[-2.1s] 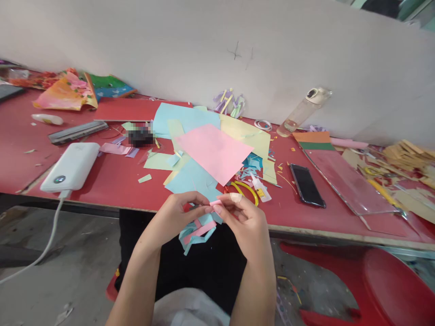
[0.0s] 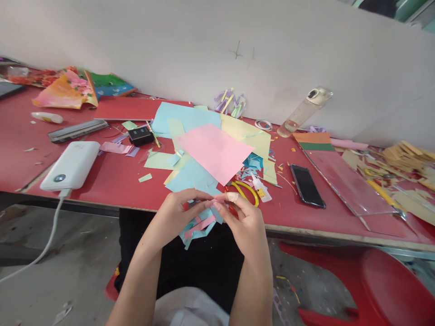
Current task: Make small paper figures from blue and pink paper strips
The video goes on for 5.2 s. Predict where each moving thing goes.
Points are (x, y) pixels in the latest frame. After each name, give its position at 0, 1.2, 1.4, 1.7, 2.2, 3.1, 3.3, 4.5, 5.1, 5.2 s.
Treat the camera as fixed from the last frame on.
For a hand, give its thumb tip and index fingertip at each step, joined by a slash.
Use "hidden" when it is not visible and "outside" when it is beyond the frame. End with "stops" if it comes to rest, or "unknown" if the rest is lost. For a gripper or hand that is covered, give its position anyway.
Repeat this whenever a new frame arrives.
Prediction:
left hand: (213, 201)/(214, 203) (213, 204)/(211, 202) (213, 204)/(213, 207) (212, 203)/(211, 208) (213, 205)/(212, 206) (214, 204)/(210, 209) (214, 205)/(212, 212) (215, 209)/(210, 211) (214, 205)/(211, 207) (214, 205)/(210, 208)

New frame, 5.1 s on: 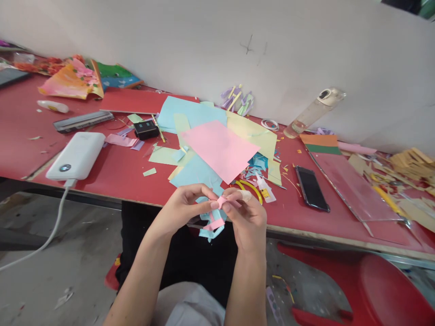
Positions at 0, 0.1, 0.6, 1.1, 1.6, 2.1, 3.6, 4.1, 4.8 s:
blue and pink paper figure: (213, 220) (213, 220) (212, 217) (211, 213) (213, 208) (213, 207) (213, 213) (210, 221) (208, 225)
left hand: (221, 203)/(217, 205) (221, 203)/(216, 205) (220, 206)/(211, 205) (220, 205)/(204, 197) (217, 197)/(206, 201) (216, 195)/(204, 198) (217, 205)/(204, 210) (220, 205)/(201, 205) (224, 212)/(203, 208)
right hand: (223, 201)/(227, 202) (222, 201)/(225, 198) (221, 200)/(228, 196) (222, 199)/(229, 191) (224, 196)/(233, 189) (222, 195)/(233, 186) (227, 200)/(238, 186) (226, 199)/(225, 200) (226, 201)/(224, 211)

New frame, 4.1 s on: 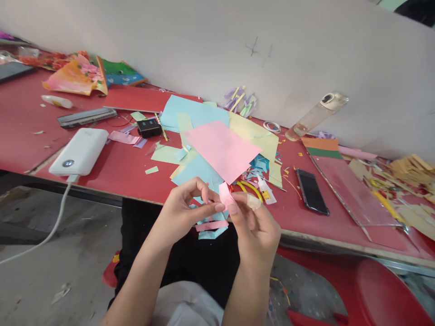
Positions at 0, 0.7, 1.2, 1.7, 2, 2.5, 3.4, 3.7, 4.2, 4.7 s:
blue and pink paper figure: (213, 220) (212, 225) (207, 229) (207, 224) (207, 222) (208, 218) stops
left hand: (224, 205)/(204, 205) (227, 212)/(206, 207) (222, 218)/(204, 212) (218, 211)/(203, 207) (219, 210)/(204, 206) (217, 203)/(203, 204) (218, 204)/(204, 204) (217, 206)/(203, 207) (219, 204)/(202, 202) (220, 202)/(201, 201)
right hand: (230, 200)/(229, 200) (229, 201)/(227, 211) (227, 204)/(228, 220) (226, 208)/(226, 215) (224, 206)/(223, 212) (223, 206)/(222, 210) (221, 201)/(220, 205) (220, 202)/(219, 207) (224, 200)/(221, 209) (228, 197)/(222, 204)

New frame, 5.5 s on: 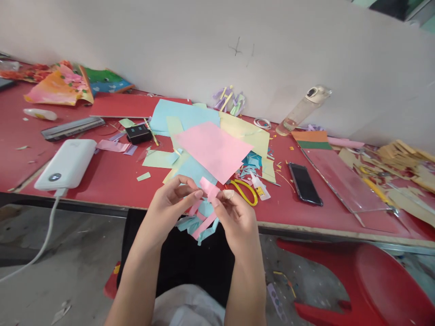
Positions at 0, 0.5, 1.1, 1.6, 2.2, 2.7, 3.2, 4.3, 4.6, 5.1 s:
blue and pink paper figure: (202, 216) (203, 217) (210, 213) (210, 213) (214, 213) (212, 213) (209, 214) (220, 216) (219, 224) (222, 237)
left hand: (204, 188)/(196, 191) (208, 197)/(212, 194) (210, 194)/(216, 191) (212, 193)/(209, 180) (217, 191)/(213, 191) (213, 193)/(208, 185) (208, 194)/(203, 187) (212, 201)/(225, 199) (215, 209)/(219, 208) (221, 223)/(228, 224)
right hand: (214, 197)/(212, 203) (212, 197)/(212, 203) (216, 195)/(216, 198) (215, 195)/(215, 195) (218, 195)/(217, 199) (217, 194)/(217, 198) (214, 196)/(213, 198) (223, 199)/(222, 201) (218, 208)/(219, 209) (225, 224)/(225, 224)

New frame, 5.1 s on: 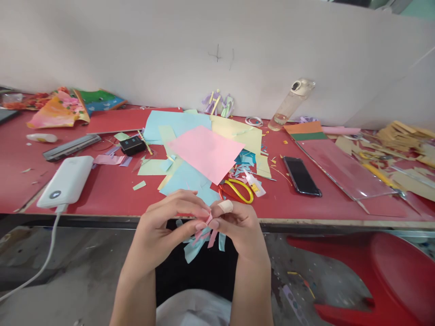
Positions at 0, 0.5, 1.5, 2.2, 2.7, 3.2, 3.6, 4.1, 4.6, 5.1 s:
blue and pink paper figure: (206, 234) (206, 241) (205, 227) (209, 244) (216, 272) (222, 283) (231, 288) (219, 282) (210, 265) (228, 265)
left hand: (204, 220)/(210, 220) (208, 226)/(213, 229) (200, 209)/(202, 215) (201, 217)/(203, 216) (207, 233)/(208, 232) (212, 244)/(211, 241) (224, 263)/(220, 259) (202, 233)/(206, 255) (194, 218)/(198, 233) (214, 227)/(218, 232)
right hand: (207, 221)/(210, 222) (207, 227)/(210, 226) (207, 210)/(209, 212) (206, 224)/(208, 223) (209, 242)/(207, 232) (212, 250)/(206, 237) (213, 263)/(210, 244) (198, 252)/(201, 240) (193, 238)/(200, 227) (214, 234)/(219, 235)

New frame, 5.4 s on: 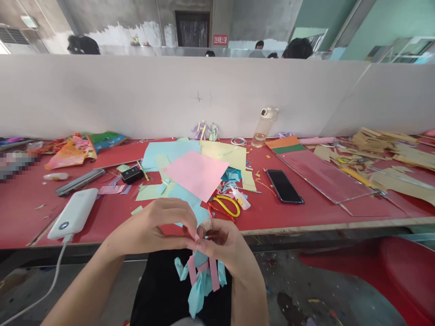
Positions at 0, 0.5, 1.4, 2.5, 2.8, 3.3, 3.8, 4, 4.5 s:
blue and pink paper figure: (201, 270) (198, 267) (189, 260) (192, 249) (197, 248) (201, 246) (197, 245) (195, 243) (196, 240)
left hand: (197, 244)/(197, 242) (187, 239)/(189, 240) (181, 234)/(180, 237) (182, 225)/(179, 226) (189, 225)/(183, 226) (196, 218)/(189, 222) (194, 210)/(188, 214) (191, 216)/(189, 219) (190, 215)/(189, 212)
right hand: (191, 244)/(198, 243) (187, 242)/(193, 246) (181, 236)/(187, 241) (183, 226)/(187, 234) (188, 227)/(191, 232) (194, 223)/(196, 230) (191, 222)/(194, 228) (189, 222)/(190, 227) (190, 217)/(193, 224)

